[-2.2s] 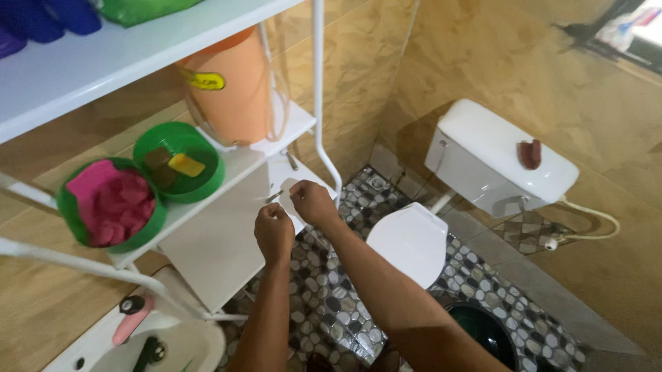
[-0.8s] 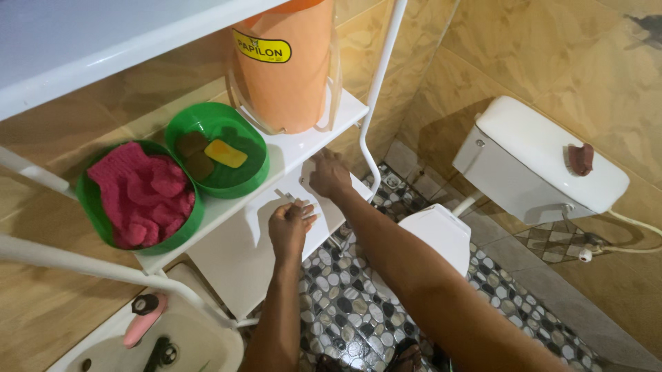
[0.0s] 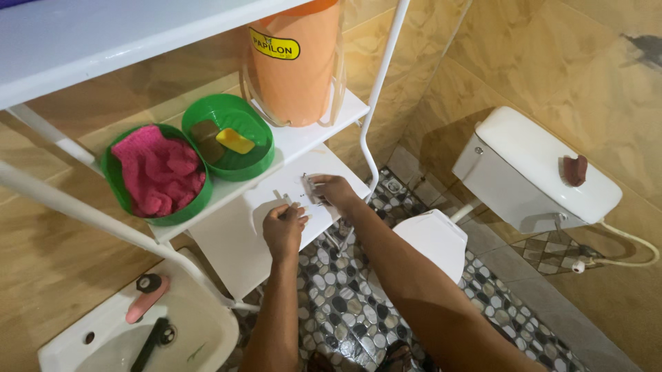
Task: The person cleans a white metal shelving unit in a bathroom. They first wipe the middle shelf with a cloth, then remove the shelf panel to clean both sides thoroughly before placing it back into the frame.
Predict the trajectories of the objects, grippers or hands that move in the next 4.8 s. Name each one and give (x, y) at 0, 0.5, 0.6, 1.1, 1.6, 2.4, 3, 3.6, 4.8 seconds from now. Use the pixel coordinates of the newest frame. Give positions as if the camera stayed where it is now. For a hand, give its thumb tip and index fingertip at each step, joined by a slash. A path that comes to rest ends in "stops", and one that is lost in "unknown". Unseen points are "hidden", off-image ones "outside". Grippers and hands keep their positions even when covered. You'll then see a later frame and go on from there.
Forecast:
small grey metal bar: (309, 190) (306, 207) (306, 216) (306, 216) (306, 218) (300, 220) (294, 223) (295, 217) (298, 214)
left hand: (295, 204)/(293, 205) (300, 208)/(299, 212) (301, 203)/(302, 208) (298, 207)/(301, 211) (306, 215)/(310, 215) (298, 209)/(306, 207) (294, 205)/(299, 204) (291, 209)/(291, 210) (289, 201)/(293, 206)
right hand: (314, 190)/(310, 184) (309, 203)/(306, 196) (306, 205)/(305, 199) (308, 203)/(307, 199) (307, 207)/(307, 205) (300, 203)/(295, 201) (303, 197)/(295, 193) (314, 198)/(315, 196) (295, 205)/(299, 207)

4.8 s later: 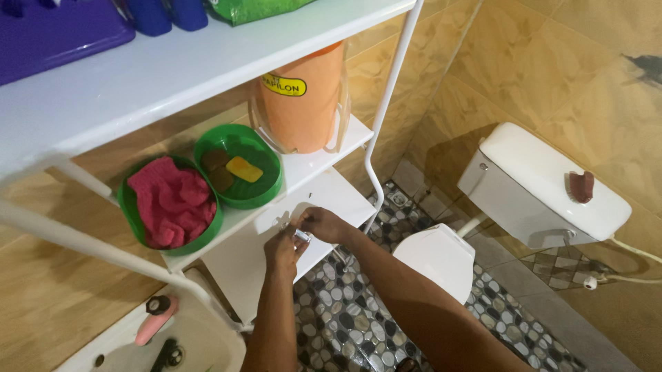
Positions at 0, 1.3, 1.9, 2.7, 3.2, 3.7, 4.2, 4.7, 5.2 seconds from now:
small silver metal bracket: (284, 220) (273, 228) (331, 225) (467, 213) (563, 195) (616, 166) (642, 154) (642, 155) (610, 148)
small grey metal bar: (303, 236) (292, 241) (338, 239) hidden hidden hidden (648, 175) (651, 174) (651, 162)
left hand: (294, 221)/(298, 226) (285, 227)/(288, 225) (337, 217)/(350, 211) (482, 210)/(485, 213) (580, 197)/(579, 197) (636, 170)/(636, 170) outside/(657, 157) outside/(656, 160) (632, 147)/(628, 149)
right hand: (300, 225)/(304, 227) (309, 204)/(309, 196) (350, 240)/(354, 224) (510, 229)/(519, 223) (637, 208)/(647, 204) outside outside outside outside

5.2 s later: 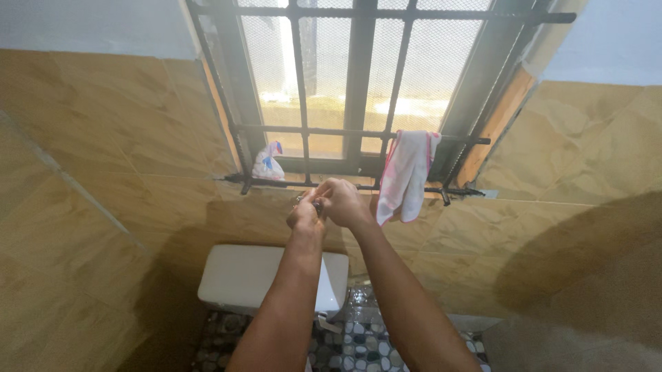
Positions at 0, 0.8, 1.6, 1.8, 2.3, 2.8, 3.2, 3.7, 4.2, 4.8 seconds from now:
small silver metal bracket: (301, 197) (321, 182) hidden hidden hidden hidden hidden hidden hidden hidden
small grey metal bar: (319, 206) (337, 165) hidden hidden hidden hidden hidden hidden hidden hidden
left hand: (312, 188)/(313, 188) (313, 187)/(313, 183) (312, 194)/(318, 189) (312, 195)/(320, 192) (305, 195)/(317, 195) (289, 180)/(319, 181) (286, 178)/(313, 183) (296, 182)/(310, 180) (292, 190)/(304, 189) (334, 180)/(342, 182)
right hand: (319, 200)/(319, 195) (347, 169)/(348, 165) (325, 192)/(321, 188) (327, 198)/(323, 196) (329, 171)/(331, 171) (318, 192)/(312, 193) (315, 203)/(309, 202) (328, 156)/(330, 155) (330, 166)/(333, 165) (338, 163)/(341, 164)

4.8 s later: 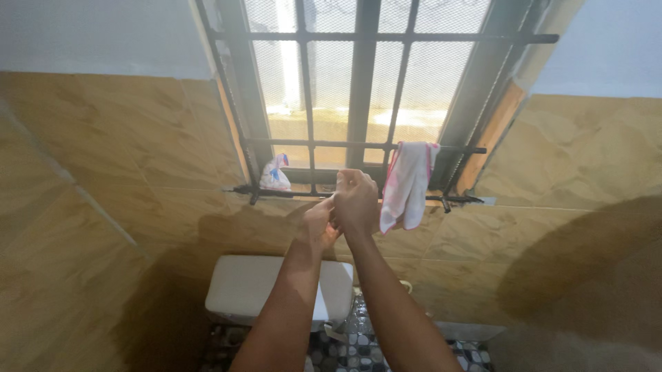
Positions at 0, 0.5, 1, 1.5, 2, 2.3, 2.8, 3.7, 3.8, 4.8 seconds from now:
white cloth with pink trim: (408, 185) (405, 169) (361, 221) (228, 344) outside outside outside outside outside outside
left hand: (337, 192)/(345, 194) (359, 190)/(368, 192) (316, 186)/(337, 190) (210, 290)/(253, 278) outside outside outside outside outside outside
right hand: (342, 176)/(344, 177) (389, 171)/(404, 171) (329, 219)/(330, 212) (217, 324)/(224, 294) outside outside outside outside outside outside

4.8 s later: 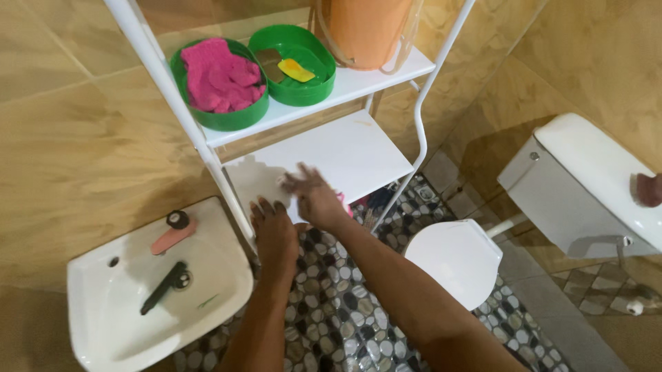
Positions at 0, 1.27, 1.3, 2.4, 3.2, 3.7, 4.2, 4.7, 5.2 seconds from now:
white cloth with pink trim: (316, 194) (356, 163) (345, 166) (352, 163) (255, 179) (373, 141) (362, 163) (332, 159) (299, 173)
left hand: (302, 225)/(277, 206) (319, 225)/(274, 207) (321, 223)/(273, 207) (328, 220)/(270, 200) (315, 223)/(286, 200) (325, 217)/(270, 196) (329, 218)/(270, 197) (329, 218)/(271, 196) (323, 221)/(273, 201)
right hand: (304, 197)/(282, 185) (340, 165)/(334, 147) (332, 168)/(323, 148) (349, 167)/(338, 148) (259, 190)/(246, 177) (371, 154)/(369, 138) (367, 168)/(366, 152) (322, 171)/(321, 155) (300, 177)/(287, 163)

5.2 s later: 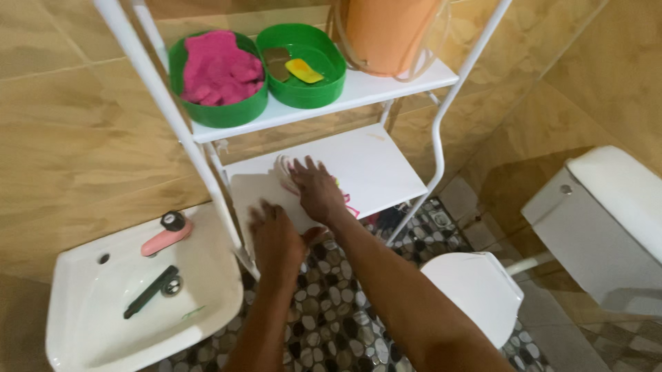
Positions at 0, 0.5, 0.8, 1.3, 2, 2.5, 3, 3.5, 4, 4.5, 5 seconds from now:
white cloth with pink trim: (302, 180) (298, 174) (300, 171) (280, 166) (276, 230) (340, 204) (346, 205) (282, 232) (288, 180) (257, 213) (224, 183)
left hand: (321, 233)/(270, 206) (195, 155)/(177, 161) (174, 129)/(205, 164) (174, 131)/(203, 160) (180, 131)/(205, 162) (175, 134)/(207, 152) (175, 134)/(205, 160) (177, 134)/(205, 157) (175, 136)/(205, 158) (178, 131)/(206, 166) (173, 132)/(199, 166)
right hand: (303, 184)/(290, 168) (297, 180)/(285, 158) (294, 176)/(286, 156) (271, 166)/(261, 146) (251, 246)/(237, 241) (347, 212)/(338, 200) (328, 214)/(347, 195) (286, 187)/(277, 183) (265, 217)/(281, 194) (268, 230)/(257, 201) (236, 171)/(232, 148)

